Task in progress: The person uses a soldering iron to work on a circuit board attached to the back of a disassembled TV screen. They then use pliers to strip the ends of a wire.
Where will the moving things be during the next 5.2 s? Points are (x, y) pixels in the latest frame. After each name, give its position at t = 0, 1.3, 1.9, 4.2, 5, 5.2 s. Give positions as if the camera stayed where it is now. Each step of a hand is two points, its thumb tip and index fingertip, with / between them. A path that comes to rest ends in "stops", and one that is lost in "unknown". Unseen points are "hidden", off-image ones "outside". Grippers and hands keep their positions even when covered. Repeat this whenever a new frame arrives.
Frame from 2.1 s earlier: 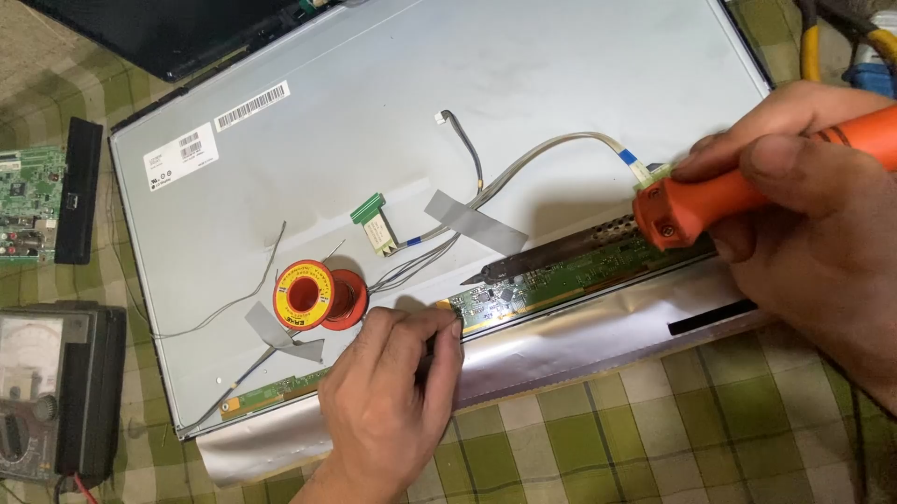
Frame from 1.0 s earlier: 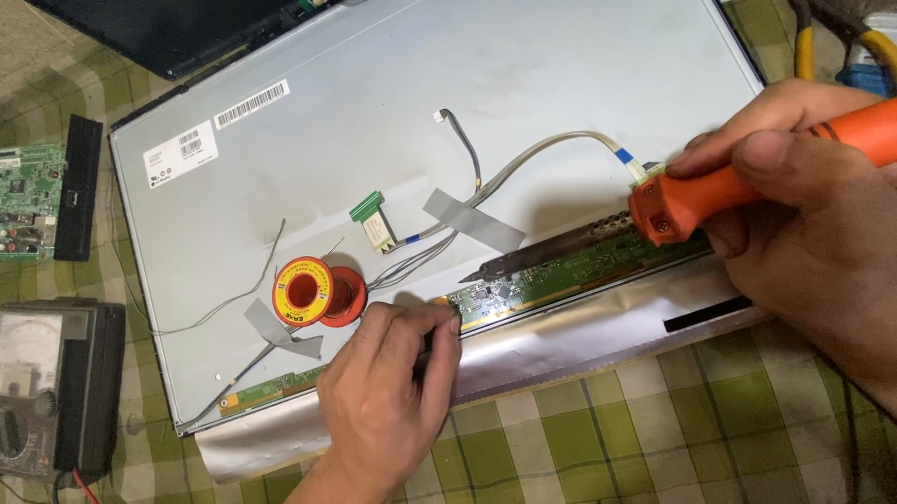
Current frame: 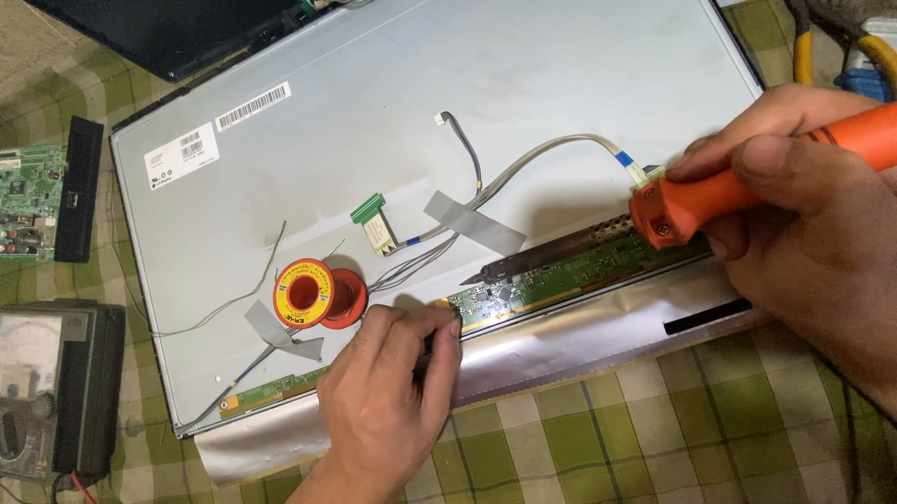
orange soldering iron: (683, 207) (800, 123) hidden hidden hidden hidden
orange and black utility knife: hidden hidden outside hidden (847, 274) (843, 268)
left hand: (441, 321)/(443, 317) (438, 319)/(446, 304) (464, 327)/(453, 286) (456, 360)/(435, 312) (457, 357)/(448, 310) (453, 359)/(451, 308)
right hand: (745, 163)/(703, 182) outside unknown

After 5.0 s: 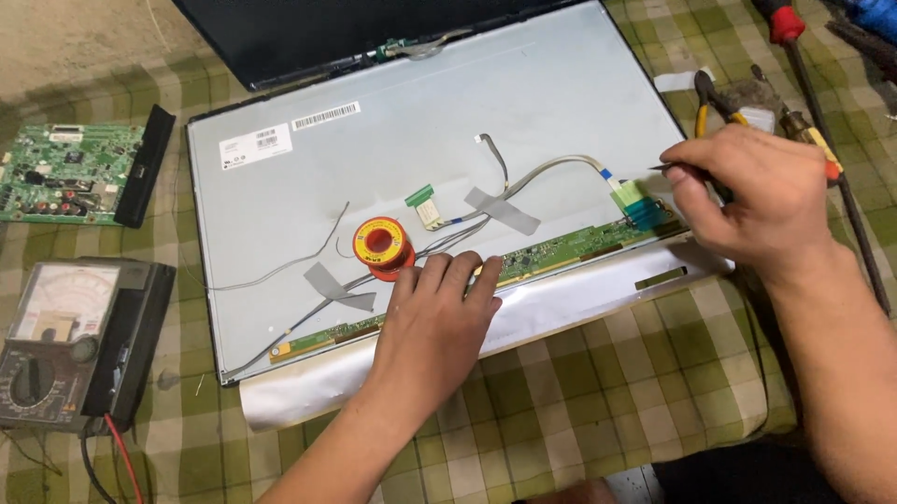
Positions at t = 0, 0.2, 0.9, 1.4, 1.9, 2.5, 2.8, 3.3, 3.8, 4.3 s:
orange and black utility knife: (732, 183) (730, 184) (728, 182) (724, 181) (720, 179) (720, 179) (730, 180) (713, 200) (654, 193) (653, 207)
left hand: (493, 297)/(491, 257) (490, 298)/(494, 255) (484, 296)/(496, 260) (490, 298)/(492, 258) (492, 296)/(492, 251) (490, 295)/(497, 257) (456, 303)/(503, 262) (473, 292)/(511, 252) (475, 296)/(514, 277) (484, 296)/(513, 277)
right hand: (676, 162)/(672, 156) (676, 162)/(672, 158) (677, 160)/(671, 155) (671, 160)/(667, 154) (672, 159)/(665, 155) (675, 160)/(667, 154) (666, 165)/(660, 160) (626, 215)/(618, 212) (574, 251)/(564, 245) (564, 251)/(555, 250)

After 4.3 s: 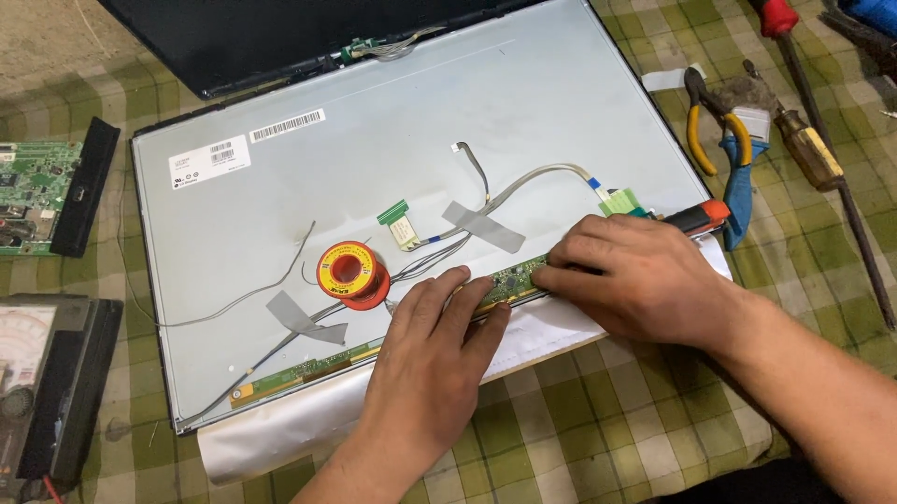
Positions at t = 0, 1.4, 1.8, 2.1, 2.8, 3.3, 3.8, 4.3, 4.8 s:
orange and black utility knife: (652, 232) (657, 245) (655, 244) (651, 247) (784, 157) (850, 110) (851, 100) (797, 182) (724, 291)
left hand: (466, 327)/(498, 306) (455, 338)/(498, 292) (455, 339)/(497, 290) (454, 341)/(494, 294) (456, 340)/(515, 293) (471, 341)/(524, 301) (464, 339)/(519, 302) (457, 343)/(505, 304) (461, 342)/(503, 304)
right hand: (553, 277)/(543, 275) (542, 283)/(543, 280) (544, 282)/(542, 282) (542, 286)/(534, 279) (885, 31)/(885, 28) outside outside outside (567, 309)/(563, 264)

